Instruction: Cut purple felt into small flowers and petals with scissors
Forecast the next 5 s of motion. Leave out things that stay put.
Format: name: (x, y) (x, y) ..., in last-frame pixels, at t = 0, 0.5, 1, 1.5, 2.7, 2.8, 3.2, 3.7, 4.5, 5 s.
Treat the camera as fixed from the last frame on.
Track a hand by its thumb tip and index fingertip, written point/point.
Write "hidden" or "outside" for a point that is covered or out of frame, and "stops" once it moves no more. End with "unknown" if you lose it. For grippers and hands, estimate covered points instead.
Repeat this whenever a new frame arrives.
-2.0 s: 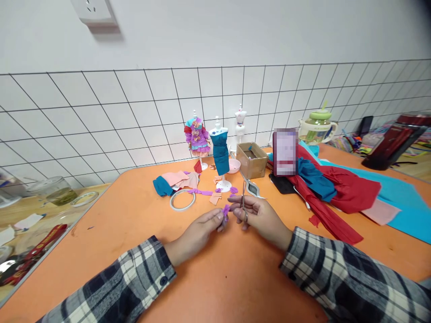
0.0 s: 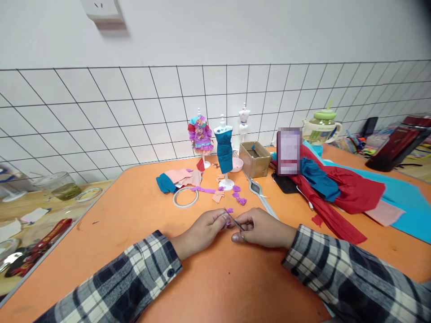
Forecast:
crumpled purple felt piece: (241, 201) (241, 201) (241, 201) (241, 201) (241, 201) (241, 201) (241, 201) (241, 201) (241, 200) (226, 221)
white tape roll: (186, 197) (186, 197) (186, 197) (186, 197) (186, 197) (186, 197) (186, 197) (192, 200) (203, 205) (192, 195)
small purple felt piece: (228, 214) (227, 215) (216, 209) (219, 202) hidden hidden hidden (211, 202) stops
narrow purple felt strip: (205, 190) (205, 190) (205, 190) (205, 190) (205, 190) (205, 190) (205, 190) (205, 190) (218, 201) (205, 190)
left hand: (230, 215)/(231, 228) (229, 221)/(221, 233) (216, 201)/(216, 216) (219, 203)/(227, 209) (217, 216)/(229, 216) (214, 212)/(226, 210) (211, 211)/(221, 208) (199, 205)/(200, 197) (205, 218)/(207, 218) (193, 199)/(190, 199)
right hand: (232, 240)/(242, 241) (234, 242)/(235, 243) (237, 236)/(238, 222) (238, 237)/(239, 222) (272, 146)/(271, 145) (268, 149)/(265, 147) (296, 154)/(291, 147) (303, 165)/(296, 155) (248, 203)/(239, 196) (233, 208)/(226, 208)

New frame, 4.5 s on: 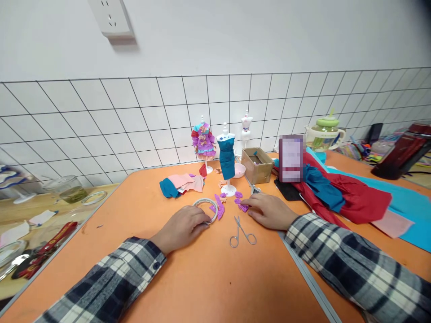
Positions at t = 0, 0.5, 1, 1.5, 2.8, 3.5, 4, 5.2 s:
crumpled purple felt piece: (243, 207) (229, 228) (214, 268) stops
white tape roll: (205, 211) (195, 200) (203, 210) (197, 199) (195, 202) stops
small purple felt piece: (213, 208) (213, 208) (206, 204) (200, 200) (196, 199) stops
narrow purple felt strip: (220, 207) (208, 196) stops
small white tape strip: hidden hidden hidden hidden (230, 236) (228, 236) (222, 229) (227, 241)
left hand: (207, 224)/(209, 224) (195, 205)/(193, 204) (203, 220)/(202, 219) (196, 212)/(206, 208) (226, 235)/(226, 240) (222, 233)/(223, 248) (222, 232)/(220, 239) (218, 246)/(223, 252)
right hand: (250, 209)/(241, 203) (235, 214)/(228, 214) (219, 230)/(211, 223) (281, 203)/(276, 203) (244, 232)/(238, 230) (243, 233)/(237, 234) (238, 227)/(234, 214) (231, 238)/(230, 240)

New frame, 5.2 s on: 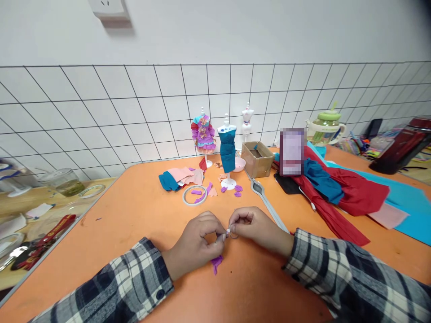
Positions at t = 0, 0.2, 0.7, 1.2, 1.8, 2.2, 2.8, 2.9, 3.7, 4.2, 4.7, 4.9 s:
small white tape strip: (228, 232) (230, 227) (227, 219) (227, 224) (221, 223) (221, 220) (221, 219) (220, 220) (222, 220) (223, 221) (220, 220) (224, 219)
left hand: (219, 237)/(224, 243) (221, 238)/(228, 244) (220, 231)/(221, 237) (219, 231)/(222, 238) (218, 228)/(217, 234) (217, 225)/(215, 232) (217, 225)/(215, 232) (217, 224)/(214, 232) (215, 210)/(213, 227) (220, 221)/(224, 222) (219, 217)/(220, 226) (220, 217)/(221, 226)
right hand: (232, 230)/(231, 231) (234, 221)/(234, 221) (239, 209)/(239, 209) (228, 218)/(233, 218) (240, 201)/(239, 201) (273, 151)/(266, 146) (263, 154)/(258, 149) (257, 164)/(251, 160) (234, 212)/(230, 214) (229, 222)/(225, 223) (229, 222)/(222, 212) (230, 221)/(226, 221)

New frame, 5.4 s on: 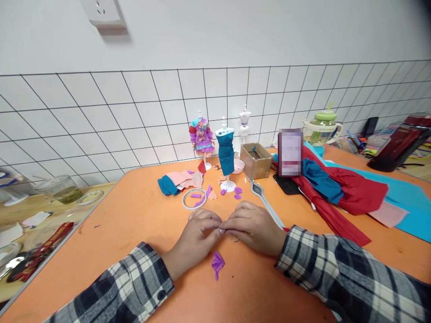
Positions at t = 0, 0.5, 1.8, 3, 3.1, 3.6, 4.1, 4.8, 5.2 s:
crumpled purple felt piece: (218, 264) (218, 264) (219, 261) (223, 221) (224, 223) (225, 223) (215, 216) (206, 215) (214, 219)
left hand: (223, 228)/(227, 232) (222, 227)/(228, 220) (224, 278)/(229, 257) (225, 222)/(222, 224) (225, 223)/(222, 225) (222, 220)/(218, 226) (222, 219)/(212, 208) (215, 215)/(205, 211) (224, 221)/(208, 222)
right hand: (228, 231)/(220, 228) (259, 194)/(256, 195) (258, 206)/(250, 203) (228, 221)/(226, 221) (228, 221)/(226, 220) (228, 224)/(229, 223) (230, 225)/(230, 223) (246, 225)/(243, 225) (224, 229)/(225, 215)

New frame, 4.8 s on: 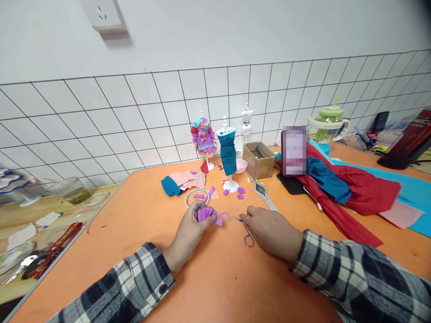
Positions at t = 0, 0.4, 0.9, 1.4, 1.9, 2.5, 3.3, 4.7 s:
small metal scissors: (246, 231) (246, 231) (246, 231) (244, 230) (245, 225) (247, 220) (240, 232) (227, 229)
crumpled purple felt piece: (209, 215) (216, 220) (236, 224) (220, 227) (213, 214) (213, 215) (214, 214) (208, 209)
left hand: (218, 215)/(208, 212) (226, 222)/(211, 222) (220, 218)/(217, 199) (220, 215)/(219, 224) (216, 211)/(214, 210) (215, 210)/(216, 210) (215, 211)/(217, 209) (211, 204)/(211, 204)
right hand: (250, 226)/(247, 225) (227, 229)/(228, 215) (243, 220)/(240, 207) (239, 222)/(240, 212) (253, 230)/(249, 223) (261, 220)/(257, 223) (251, 226)/(240, 226) (246, 235)/(240, 235)

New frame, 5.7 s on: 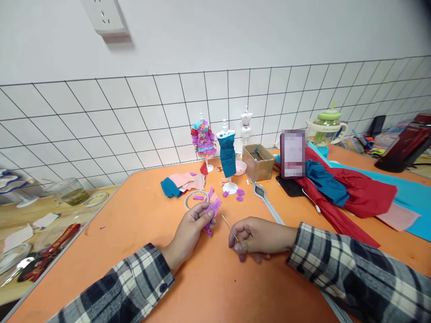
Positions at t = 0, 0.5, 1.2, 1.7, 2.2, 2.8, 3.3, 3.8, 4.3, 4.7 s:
small metal scissors: (234, 234) (237, 237) (237, 244) (238, 246) (239, 248) (236, 250) (237, 240) (236, 216) (245, 224) hidden
crumpled purple felt piece: (212, 214) (221, 223) (215, 232) (217, 240) (218, 244) (218, 248) (220, 248) (213, 226) (214, 238) (215, 248)
left hand: (215, 212)/(215, 209) (224, 223)/(225, 216) (223, 231)/(219, 233) (228, 239)/(219, 246) (228, 244)/(221, 252) (233, 257)/(229, 262) (231, 245)/(231, 260) (226, 224)/(223, 207) (222, 232)/(232, 218) (228, 248)/(239, 240)
right hand: (234, 251)/(232, 248) (233, 251)/(233, 251) (239, 262)/(231, 261) (244, 261)/(233, 266) (243, 265)/(237, 268) (244, 267)/(241, 271) (245, 251)/(235, 262) (239, 234)/(240, 220) (244, 224)/(243, 215) (234, 234)/(229, 238)

